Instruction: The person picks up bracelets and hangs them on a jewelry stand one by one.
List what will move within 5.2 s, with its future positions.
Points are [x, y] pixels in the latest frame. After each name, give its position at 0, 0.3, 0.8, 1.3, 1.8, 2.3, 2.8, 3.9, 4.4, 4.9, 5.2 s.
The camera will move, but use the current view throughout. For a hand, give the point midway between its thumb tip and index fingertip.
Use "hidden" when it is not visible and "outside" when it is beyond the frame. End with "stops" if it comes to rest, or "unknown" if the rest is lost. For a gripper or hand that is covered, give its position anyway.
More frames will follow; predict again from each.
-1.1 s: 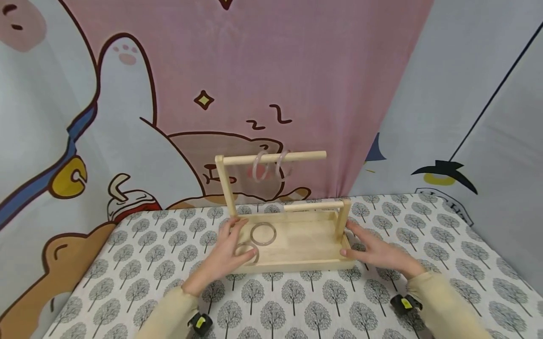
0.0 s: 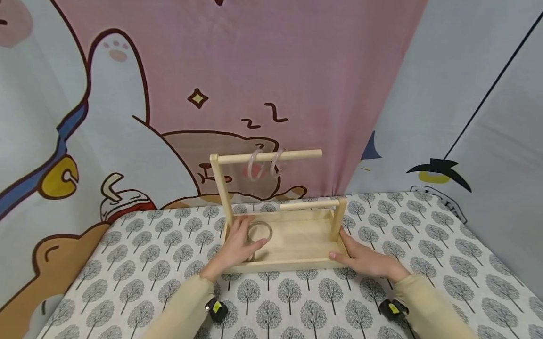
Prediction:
translucent pale pink bangle: [260, 233] [260, 233] [261, 233] [268, 238] [269, 240] [270, 243] [266, 245] [262, 234] [261, 232] [262, 228] [266, 225]
left hand: [266, 229] [266, 229] [270, 234] [274, 238] [273, 239] [274, 241] [273, 244] [270, 234] [270, 231] [269, 228] [272, 224]

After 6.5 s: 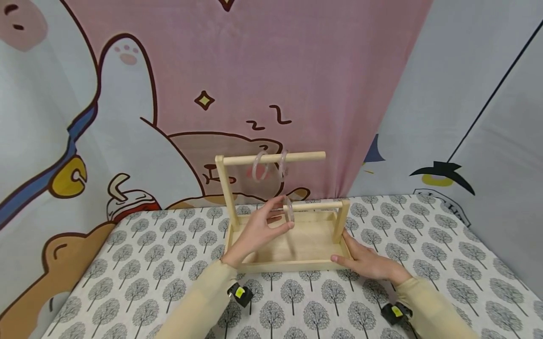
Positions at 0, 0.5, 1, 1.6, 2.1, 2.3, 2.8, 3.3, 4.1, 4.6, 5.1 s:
translucent pale pink bangle: [288, 211] [297, 206] [306, 205] [315, 208] [317, 211] stops
left hand: [294, 211] [302, 206] [312, 204] [323, 211] [324, 211] [325, 211] [325, 208] [325, 209] [295, 204] [282, 216] [268, 231]

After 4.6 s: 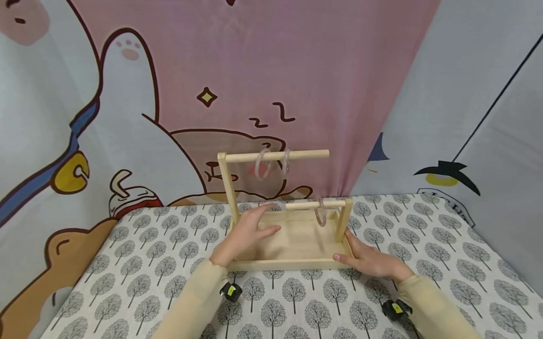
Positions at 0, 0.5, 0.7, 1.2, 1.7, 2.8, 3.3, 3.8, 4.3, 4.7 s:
translucent pale pink bangle: [248, 252] [248, 252] [248, 252] [249, 251] [255, 248] [259, 245] [261, 245] [262, 242] [261, 237] [261, 233]
left hand: [284, 215] [270, 230] [268, 235] [269, 240] [278, 243] [274, 243] [271, 241] [271, 236] [272, 230] [272, 228]

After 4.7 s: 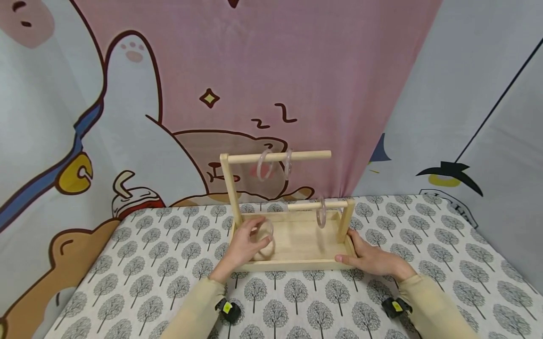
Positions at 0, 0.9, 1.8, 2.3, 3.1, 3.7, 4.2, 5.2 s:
translucent pale pink bangle: [263, 234] [272, 224] [282, 215] [289, 213] [302, 214] stops
left hand: [274, 228] [280, 221] [288, 212] [296, 209] [309, 208] [308, 207] [308, 207] [296, 212]

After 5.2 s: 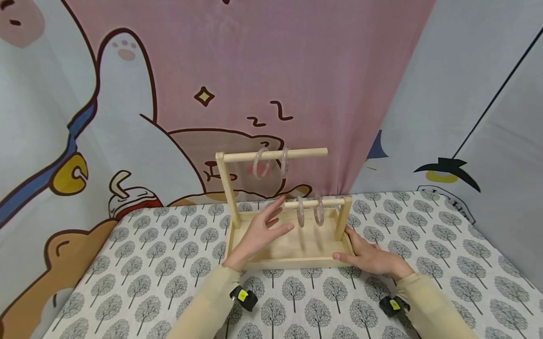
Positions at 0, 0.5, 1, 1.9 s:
left hand: [293, 211] [286, 221] [270, 228] [227, 232]

